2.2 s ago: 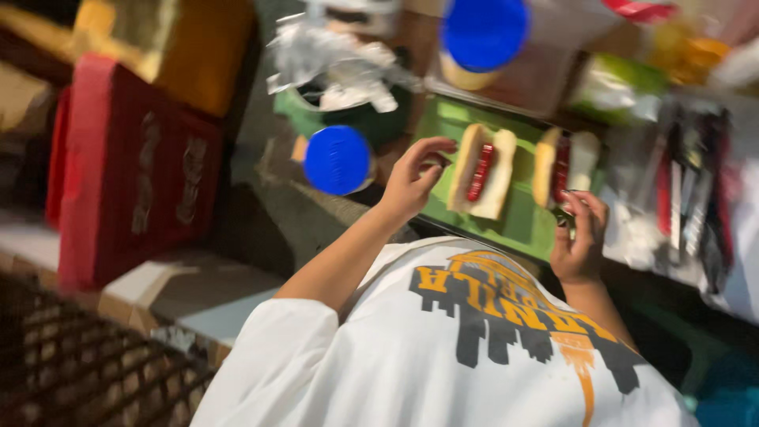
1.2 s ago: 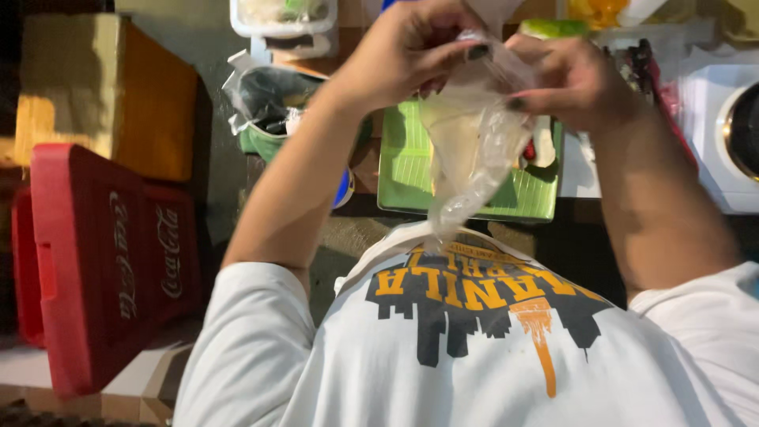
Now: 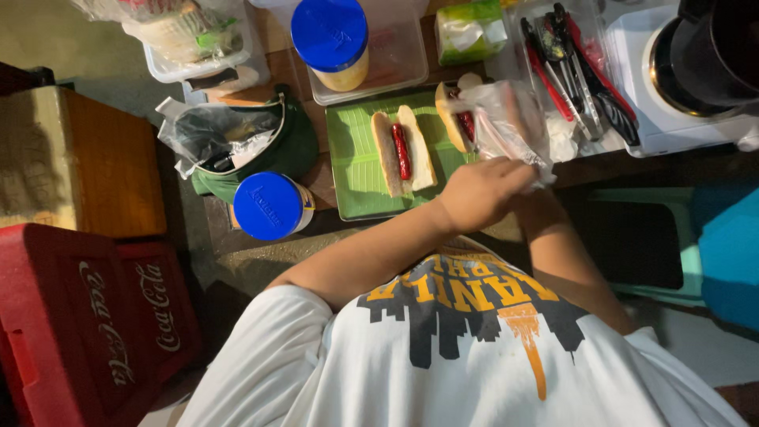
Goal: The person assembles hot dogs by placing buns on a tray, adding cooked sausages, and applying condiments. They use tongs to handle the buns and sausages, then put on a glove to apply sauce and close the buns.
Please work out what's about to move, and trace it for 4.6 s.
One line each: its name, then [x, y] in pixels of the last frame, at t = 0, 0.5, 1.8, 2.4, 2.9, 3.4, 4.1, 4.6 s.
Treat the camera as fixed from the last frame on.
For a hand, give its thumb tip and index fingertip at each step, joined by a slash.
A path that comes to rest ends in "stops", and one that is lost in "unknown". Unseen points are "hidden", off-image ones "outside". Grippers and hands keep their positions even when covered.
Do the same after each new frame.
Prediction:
bun with dark red sausage: [461, 115] [461, 115] [461, 115] [454, 124] [460, 115] [474, 116] [461, 128] [459, 132]
left hand: [520, 194]/[531, 175] [516, 194]/[533, 166] [548, 231]/[570, 215] [428, 150]/[421, 128] [401, 146]/[390, 121] [458, 164]/[453, 141] [461, 170]/[466, 147] [458, 163]/[452, 145]
right hand: [508, 115]/[499, 85] [540, 145]/[527, 112] [552, 100]/[592, 45] [439, 145]/[484, 88] [449, 139]/[483, 81] [465, 137]/[500, 85] [452, 152]/[482, 101] [457, 156]/[477, 110]

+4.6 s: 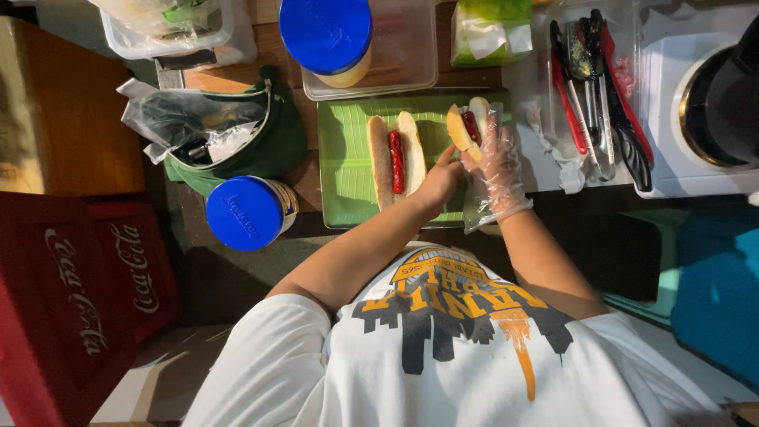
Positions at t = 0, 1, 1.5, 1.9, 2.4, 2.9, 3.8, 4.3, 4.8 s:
split hot dog bun: [396, 159] [396, 159] [396, 159] [396, 159] [396, 159] [396, 159] [396, 159] [372, 170] [351, 151]
red sausage: [396, 163] [396, 163] [396, 163] [396, 163] [396, 163] [396, 163] [396, 163] [371, 173] [348, 153]
bun with dark red sausage: [471, 130] [475, 139] [473, 142] [468, 143] [477, 141] [478, 142] [466, 146] stops
left hand: [465, 168]/[461, 144] [467, 150]/[449, 115] [459, 150]/[450, 113] [455, 154]/[443, 116] [462, 148]/[452, 113] [462, 150]/[449, 114] [368, 171]/[355, 142] [375, 172]/[364, 143] [367, 146]/[353, 113]
right hand: [464, 155]/[495, 110] [495, 142]/[494, 130] [487, 152]/[494, 138] [482, 153]/[486, 140] [494, 154]/[498, 140] [495, 151]/[499, 137] [414, 164]/[418, 140] [403, 168]/[406, 150] [395, 147]/[395, 123]

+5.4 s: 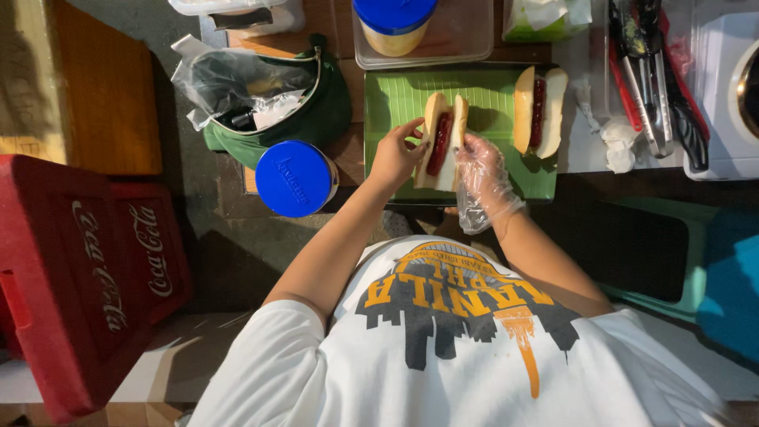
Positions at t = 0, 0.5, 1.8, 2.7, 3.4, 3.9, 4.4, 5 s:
split hot dog bun: [441, 142] [448, 141] [445, 134] [454, 145] [475, 130] [465, 133] [465, 130] [461, 126]
red sausage: [440, 144] [446, 143] [450, 136] [457, 152] [475, 135] [462, 138] [463, 135] [457, 132]
left hand: [424, 148]/[422, 118] [428, 148]/[424, 119] [435, 152]/[423, 145] [439, 151]/[426, 139] [457, 137]/[447, 112] [447, 140]/[435, 114] stops
right hand: [457, 152]/[456, 135] [465, 149]/[470, 134] [450, 150]/[461, 141] [470, 145]/[471, 123] [494, 135]/[491, 112] [486, 142]/[490, 117] [483, 137]/[490, 111] [454, 123]/[471, 115]

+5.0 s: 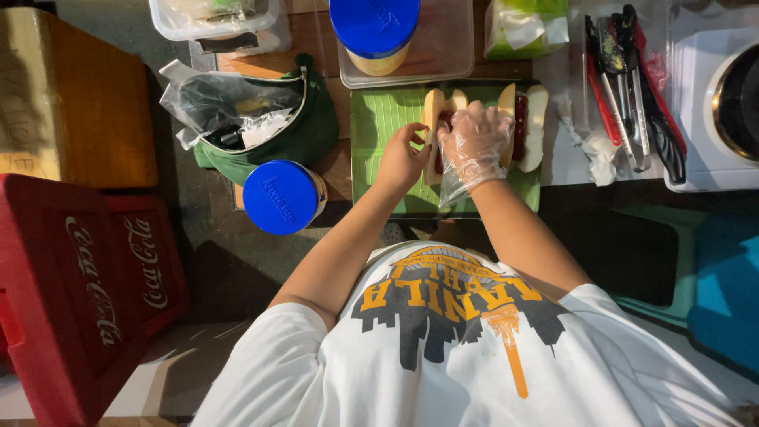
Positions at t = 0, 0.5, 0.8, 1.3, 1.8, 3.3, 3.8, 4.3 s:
split hot dog bun: [446, 134] [445, 133] [446, 134] [445, 134] [445, 136] [454, 135] [463, 123] [466, 125]
red sausage: [442, 140] [443, 142] [445, 143] [443, 144] [443, 145] [453, 139] [462, 129] [459, 123]
left hand: [428, 149]/[424, 126] [430, 149]/[426, 126] [431, 150]/[426, 126] [430, 149]/[426, 127] [430, 150]/[426, 126] [430, 150]/[424, 127] [438, 137]/[437, 112] outside
right hand: [440, 131]/[456, 123] [444, 123]/[456, 125] [446, 129]/[459, 125] [443, 128]/[454, 125] [444, 126]/[455, 120] [475, 140]/[473, 120] [491, 123]/[489, 99] [504, 123]/[504, 104]

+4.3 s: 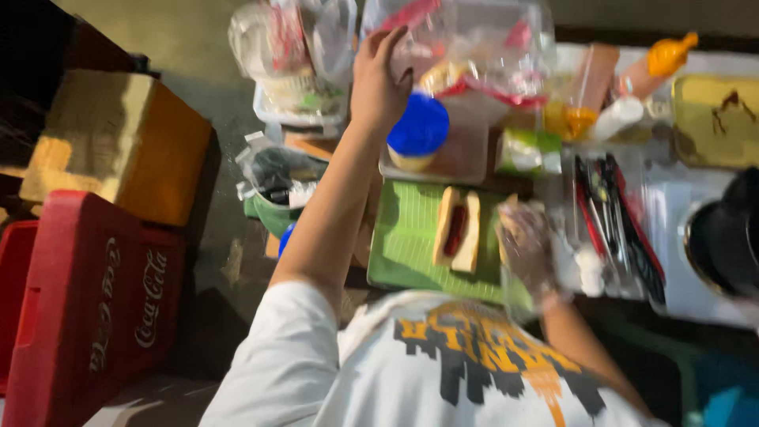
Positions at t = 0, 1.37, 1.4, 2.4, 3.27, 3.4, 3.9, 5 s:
plain hot dog bun: hidden hidden hidden hidden [499, 109] [501, 155] [498, 192] [443, 203]
long black knife: [634, 231] [634, 231] [634, 231] [634, 231] [634, 231] [634, 231] [634, 231] [662, 205]
clear plastic bread bag with red print: [413, 30] [412, 43] [410, 40] [426, 22] [426, 22] [426, 22] hidden hidden
left hand: [408, 75]/[404, 24] [439, 57]/[438, 59] [438, 53]/[439, 54] [259, 166]/[251, 144] [380, 175]/[383, 151] [427, 184]/[421, 146] [484, 205]/[488, 190] [422, 188]/[446, 186]
right hand: [502, 226]/[503, 211] [527, 227]/[530, 213] [525, 221]/[527, 207] [432, 85]/[430, 79] [526, 128]/[504, 96] [513, 184]/[500, 148] [498, 226]/[515, 181] [677, 253]/[692, 244]

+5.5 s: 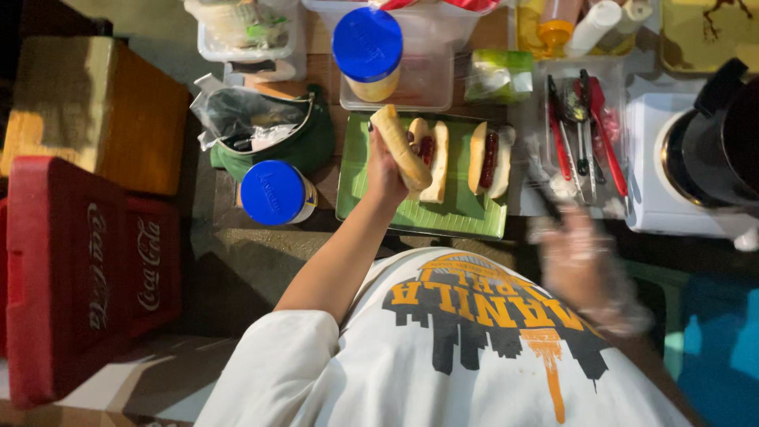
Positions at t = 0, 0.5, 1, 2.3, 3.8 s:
red sausage: [426, 154] [426, 154] [426, 154] [426, 154] [385, 160]
plain hot dog bun: [401, 147] [387, 140] [393, 136] [370, 172] [389, 172]
long black knife: [542, 187] [410, 154] [426, 144] [601, 145] [601, 145]
left hand: [370, 131]/[399, 124] [357, 126]/[377, 112] [381, 135]/[396, 119] [365, 165]/[369, 152] [378, 164]/[393, 155]
right hand: [545, 230]/[547, 209] [458, 228]/[457, 185] [466, 225]/[469, 183] [481, 164]/[483, 154] [385, 160]/[397, 161]

